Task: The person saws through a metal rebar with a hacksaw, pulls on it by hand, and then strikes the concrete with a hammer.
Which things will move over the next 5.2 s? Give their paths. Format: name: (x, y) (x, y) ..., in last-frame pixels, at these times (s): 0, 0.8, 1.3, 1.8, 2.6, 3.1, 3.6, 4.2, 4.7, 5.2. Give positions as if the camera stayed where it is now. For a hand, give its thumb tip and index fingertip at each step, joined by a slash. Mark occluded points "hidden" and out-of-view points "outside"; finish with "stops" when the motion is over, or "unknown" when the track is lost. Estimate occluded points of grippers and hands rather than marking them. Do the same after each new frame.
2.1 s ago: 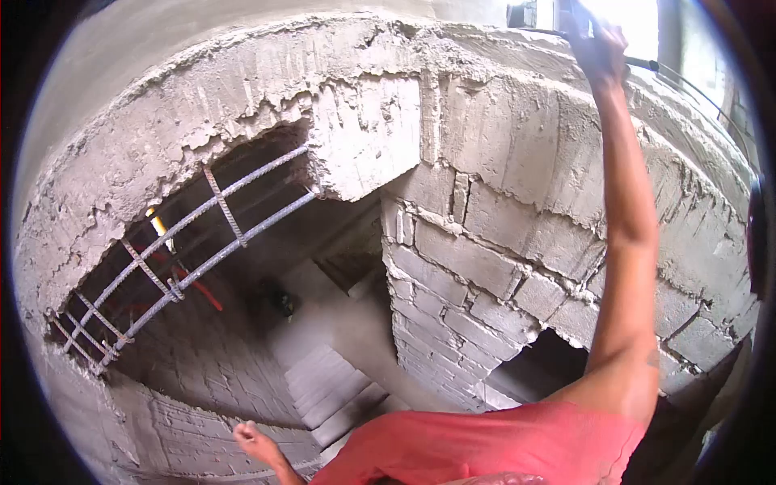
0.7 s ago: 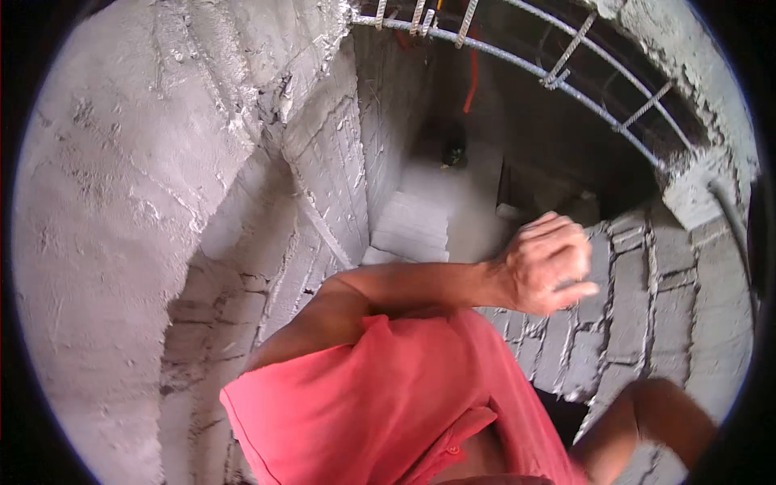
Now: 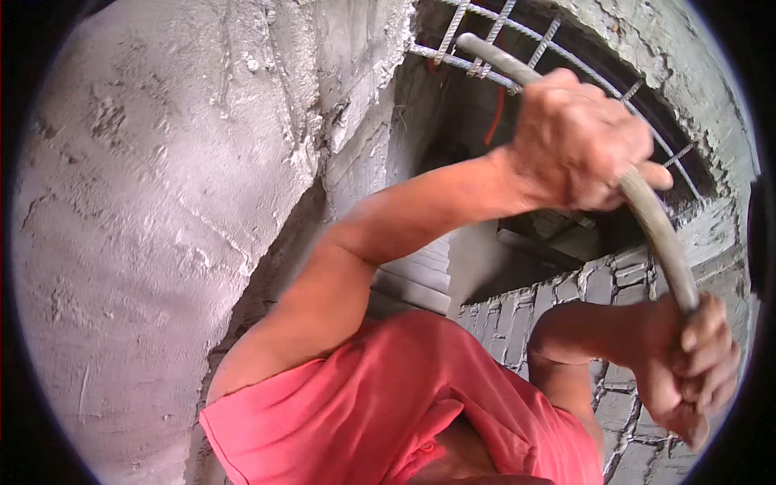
long metal chisel bar: (643, 200) (573, 168) (550, 163) (527, 148) (579, 190) (554, 156) (518, 129) (537, 113) (544, 130) (491, 106)
left hand: (665, 188)/(606, 153) (567, 104)/(520, 109) (540, 81)/(495, 96) (521, 74)/(477, 92) (609, 130)/(540, 116) (574, 99)/(515, 97) (531, 63)/(486, 74) (524, 47)/(478, 60) (529, 58)/(482, 70) (489, 42)/(461, 59)
right hand: (694, 422)/(691, 398) (689, 295)/(654, 294) (666, 289)/(637, 284) (636, 295)/(617, 276) (646, 401)/(632, 347) (662, 343)/(633, 319) (651, 272)/(618, 276) (642, 205)/(632, 199) (652, 223)/(621, 235) (534, 160)/(550, 173)

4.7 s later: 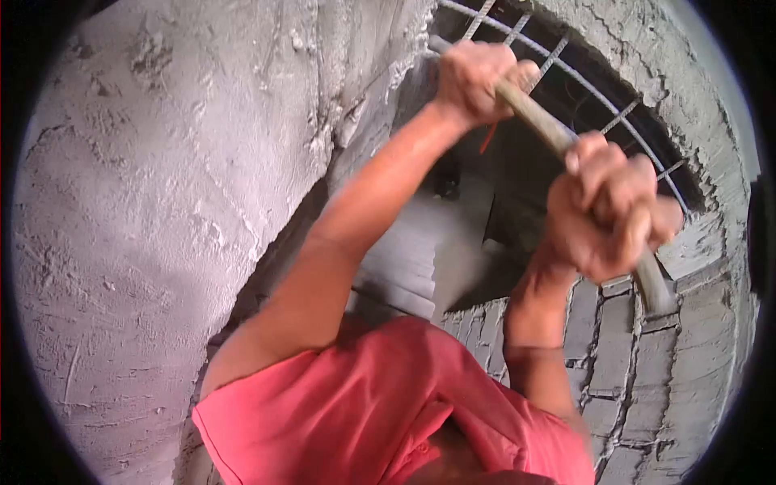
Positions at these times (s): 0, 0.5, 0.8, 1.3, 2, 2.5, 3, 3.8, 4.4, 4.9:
long metal chisel bar: (555, 136) (507, 111) (574, 154) (595, 171) (539, 119) (542, 112) (502, 106) (529, 133) (596, 182) (599, 213)
left hand: (541, 71)/(497, 78) (504, 53)/(476, 66) (569, 84)/(520, 90) (600, 116)/(546, 108) (520, 57)/(485, 68) (521, 53)/(484, 63) (499, 48)/(474, 62) (568, 110)/(524, 111) (638, 164)/(579, 141) (628, 167)/(568, 151)
right hand: (652, 214)/(625, 228) (554, 158)/(564, 171) (660, 248)/(628, 255) (690, 346)/(657, 336) (611, 160)/(603, 171) (636, 172)/(615, 185) (532, 130)/(542, 141) (599, 229)/(592, 229) (665, 357)/(639, 328) (640, 399)/(647, 356)

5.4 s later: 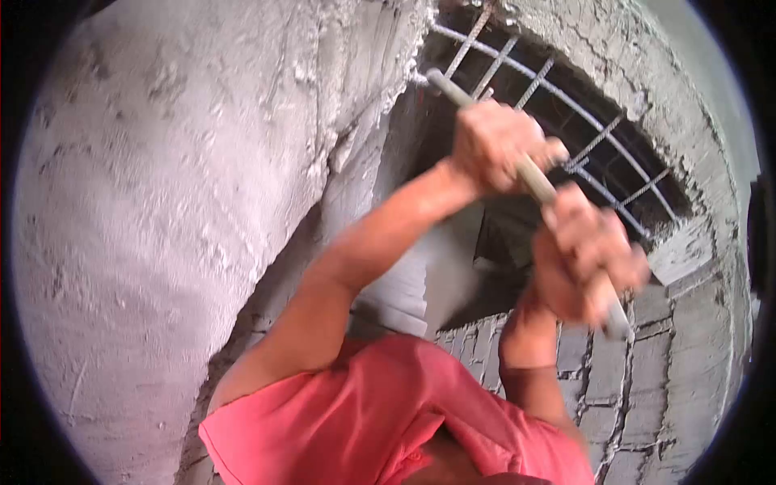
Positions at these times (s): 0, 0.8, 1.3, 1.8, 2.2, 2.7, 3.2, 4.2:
long metal chisel bar: (537, 184) (531, 160) (499, 144) (512, 155) (549, 174) (527, 142) (445, 198) (497, 160)
left hand: (562, 156)/(514, 156) (564, 139)/(524, 140) (525, 108)/(493, 119) (535, 104)/(496, 117) (556, 125)/(508, 128) (527, 107)/(503, 107) (481, 159)/(454, 156) (331, 378)/(328, 376)
right hand: (600, 292)/(594, 283) (627, 302)/(608, 290) (533, 203)/(543, 222) (584, 211)/(586, 224) (625, 285)/(611, 282) (557, 185)/(556, 187) (483, 205)/(463, 190) (453, 209)/(441, 212)

